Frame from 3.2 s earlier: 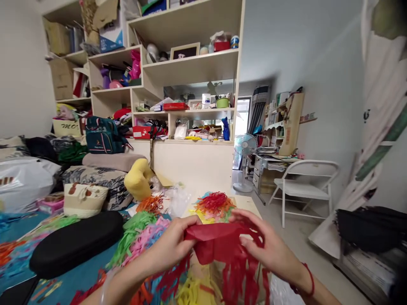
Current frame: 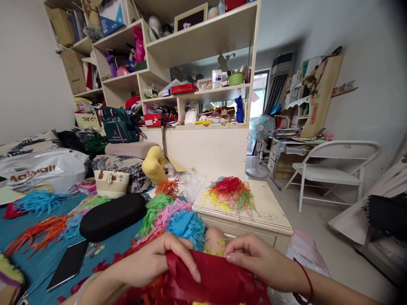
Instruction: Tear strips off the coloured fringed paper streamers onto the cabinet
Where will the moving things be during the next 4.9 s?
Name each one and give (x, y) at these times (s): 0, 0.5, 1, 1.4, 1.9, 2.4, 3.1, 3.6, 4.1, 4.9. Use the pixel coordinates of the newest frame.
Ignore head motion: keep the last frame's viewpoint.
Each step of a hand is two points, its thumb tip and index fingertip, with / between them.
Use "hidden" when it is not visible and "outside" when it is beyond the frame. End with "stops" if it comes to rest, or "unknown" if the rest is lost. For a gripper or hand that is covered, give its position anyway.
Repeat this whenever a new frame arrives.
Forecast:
red fringed paper streamer: (215, 278) (211, 278) (209, 278) (214, 271) (222, 281) (217, 273) (222, 283) (221, 276) (230, 278) (226, 270)
left hand: (192, 265)/(201, 285) (191, 265)/(193, 290) (191, 272)/(195, 294) (171, 270)/(191, 243) (226, 268)/(211, 277) (210, 263)/(202, 271) (202, 279)/(207, 299) (194, 276)/(202, 294) (230, 275)/(214, 288) (217, 279)/(212, 283)
right hand: (222, 258)/(223, 271) (221, 270)/(212, 265) (216, 260)/(223, 269) (228, 248)/(238, 263) (231, 257)/(239, 273) (227, 270)/(227, 268) (252, 285)/outside (247, 288)/(244, 303) (234, 299)/(234, 296) (235, 266)/(241, 274)

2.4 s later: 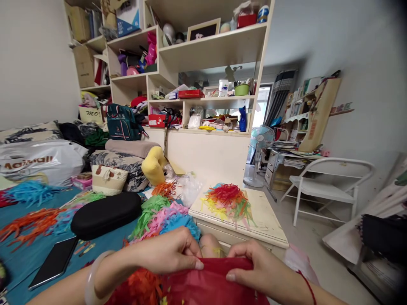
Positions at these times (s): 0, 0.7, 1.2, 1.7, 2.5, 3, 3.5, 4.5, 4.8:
red fringed paper streamer: (215, 280) (222, 290) (222, 282) (230, 285) (224, 277) (222, 279) (225, 289) (213, 280) (226, 289)
left hand: (209, 269)/(200, 276) (203, 284)/outside (194, 280)/(202, 299) (229, 283)/(214, 294) (217, 286)/(210, 290) (207, 274)/(209, 272) (204, 284)/outside outside/(230, 262) (227, 291)/outside
right hand: (225, 277)/(224, 275) (252, 293)/outside (248, 296)/outside outside/(232, 304) (234, 274)/(238, 282) (244, 284)/(233, 285) (253, 303)/outside (232, 285)/outside (235, 292)/outside

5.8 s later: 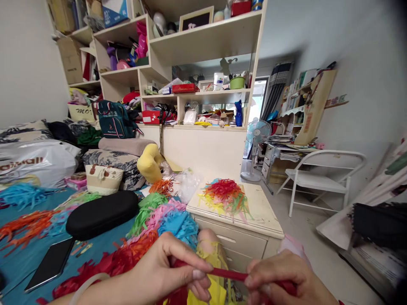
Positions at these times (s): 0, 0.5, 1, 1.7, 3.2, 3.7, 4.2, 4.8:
red fringed paper streamer: (228, 274) (218, 291) (214, 290) (216, 265) hidden hidden (187, 227) (204, 233)
left hand: (207, 272)/(214, 274) (213, 292)/(219, 303) (204, 302)/(215, 297) (218, 264)/(219, 269) unknown
right hand: (253, 281)/(239, 291) (234, 304)/(224, 301) (227, 300)/outside (221, 265)/(231, 283) unknown

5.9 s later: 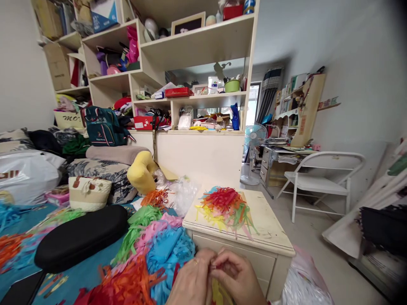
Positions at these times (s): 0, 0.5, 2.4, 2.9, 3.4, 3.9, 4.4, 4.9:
red fringed paper streamer: (209, 273) (217, 259) (227, 198) stops
bundle of white plastic strings: (305, 286) (305, 286) outside outside outside outside outside hidden
left hand: (207, 269)/(214, 257) (214, 256)/(215, 268) unknown
right hand: (210, 269)/(213, 271) (222, 251)/(223, 265) outside/(296, 303) unknown

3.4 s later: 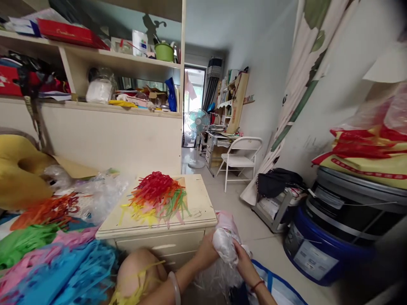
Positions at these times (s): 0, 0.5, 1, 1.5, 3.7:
bundle of white plastic strings: (224, 256) (228, 258) (236, 261) hidden (228, 264)
left hand: (230, 246)/(228, 237) (228, 243)/(227, 241) (235, 252)/(227, 224) unknown
right hand: (230, 250)/(226, 238) (225, 228)/(224, 235) (257, 208)/(264, 224) (291, 203)/(284, 207) (239, 279)/(236, 256)

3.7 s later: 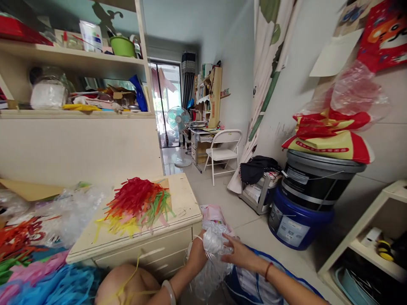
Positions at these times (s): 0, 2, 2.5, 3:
bundle of white plastic strings: (214, 252) (215, 250) (227, 250) (195, 254)
single white plastic string: hidden (250, 219) (297, 183) (162, 269)
left hand: (215, 237)/(215, 234) (216, 232)/(217, 228) (227, 222)/(230, 224) (118, 250)/(136, 247)
right hand: (225, 264)/(222, 243) (256, 211)/(267, 227) (273, 153)/(286, 177) (136, 291)/outside

